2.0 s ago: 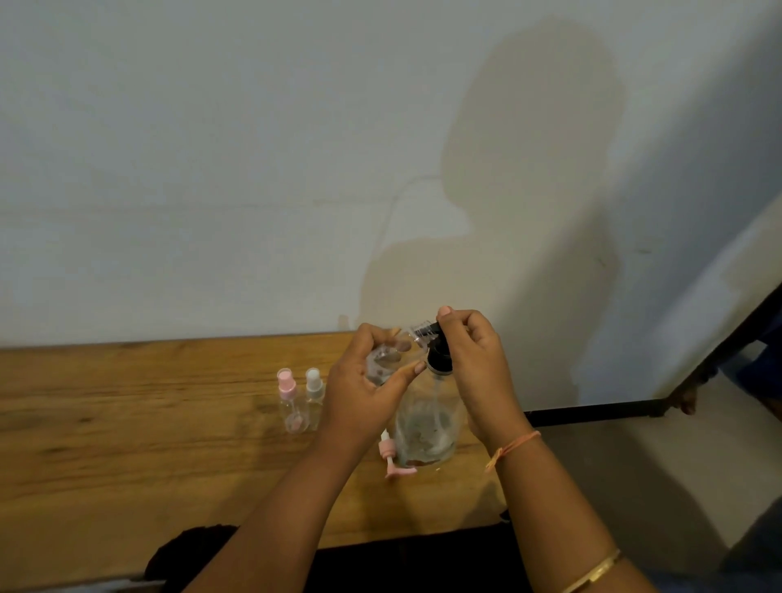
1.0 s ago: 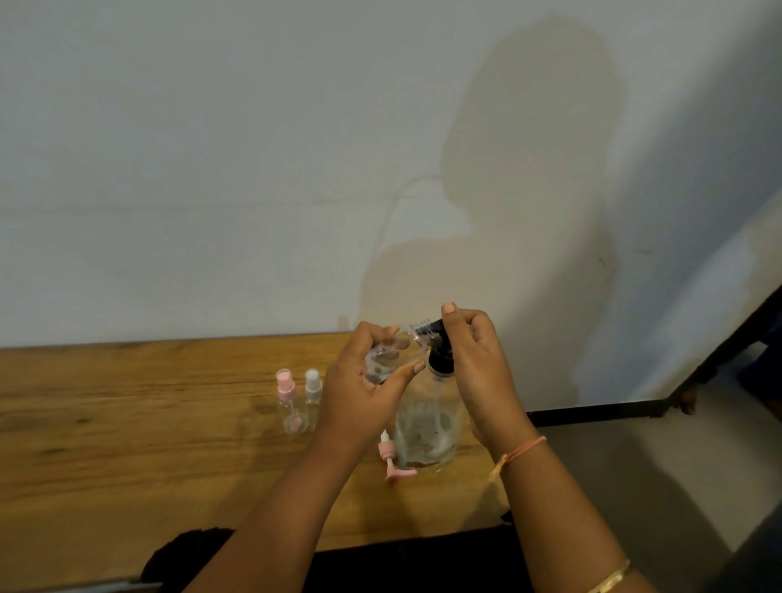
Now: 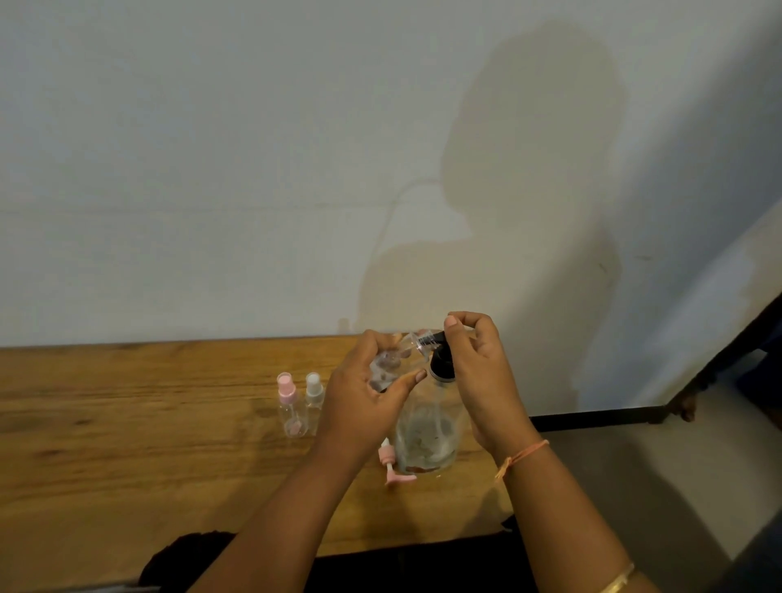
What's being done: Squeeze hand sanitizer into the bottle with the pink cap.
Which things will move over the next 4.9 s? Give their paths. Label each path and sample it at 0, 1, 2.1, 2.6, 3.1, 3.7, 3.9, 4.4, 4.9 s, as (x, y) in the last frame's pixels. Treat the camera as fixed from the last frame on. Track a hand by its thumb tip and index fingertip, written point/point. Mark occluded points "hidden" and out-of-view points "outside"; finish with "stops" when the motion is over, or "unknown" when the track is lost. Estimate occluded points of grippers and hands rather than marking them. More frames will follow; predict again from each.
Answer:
left hand: (427, 370)/(407, 351) (418, 369)/(394, 351) (428, 364)/(414, 324) (426, 366)/(415, 321) (429, 365)/(414, 333) (433, 367)/(417, 338) (429, 366)/(412, 339) stops
right hand: (453, 312)/(445, 313) (468, 302)/(429, 329) (445, 310)/(424, 316) (441, 311)/(422, 322) (442, 307)/(424, 334) (450, 309)/(427, 330) (450, 309)/(429, 325) (450, 307)/(430, 327) (445, 313)/(432, 323)

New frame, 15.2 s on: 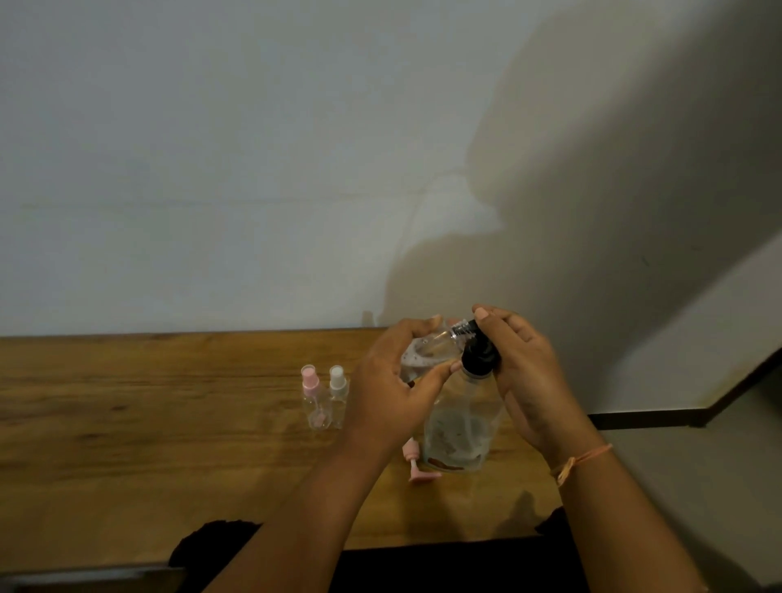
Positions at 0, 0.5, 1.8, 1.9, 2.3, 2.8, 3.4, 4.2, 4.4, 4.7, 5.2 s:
right hand: (479, 313)/(468, 309) (476, 314)/(473, 302) (478, 311)/(475, 304) (482, 310)/(474, 303) (482, 308)/(476, 303) (476, 306)/(474, 301) (482, 308)/(481, 299) (481, 304)/(477, 300) (493, 300)/(478, 303) (486, 309)/(478, 297) (485, 307)/(478, 295)

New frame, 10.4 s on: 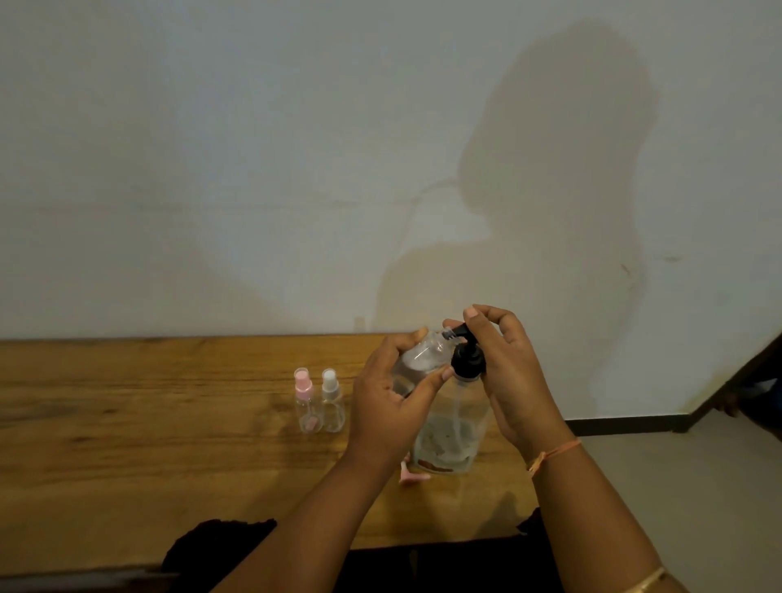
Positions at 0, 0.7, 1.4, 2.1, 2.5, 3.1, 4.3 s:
right hand: (465, 308)/(462, 307) (465, 310)/(464, 306) (462, 311)/(459, 313) (463, 310)/(450, 322) (464, 312)/(462, 309) stops

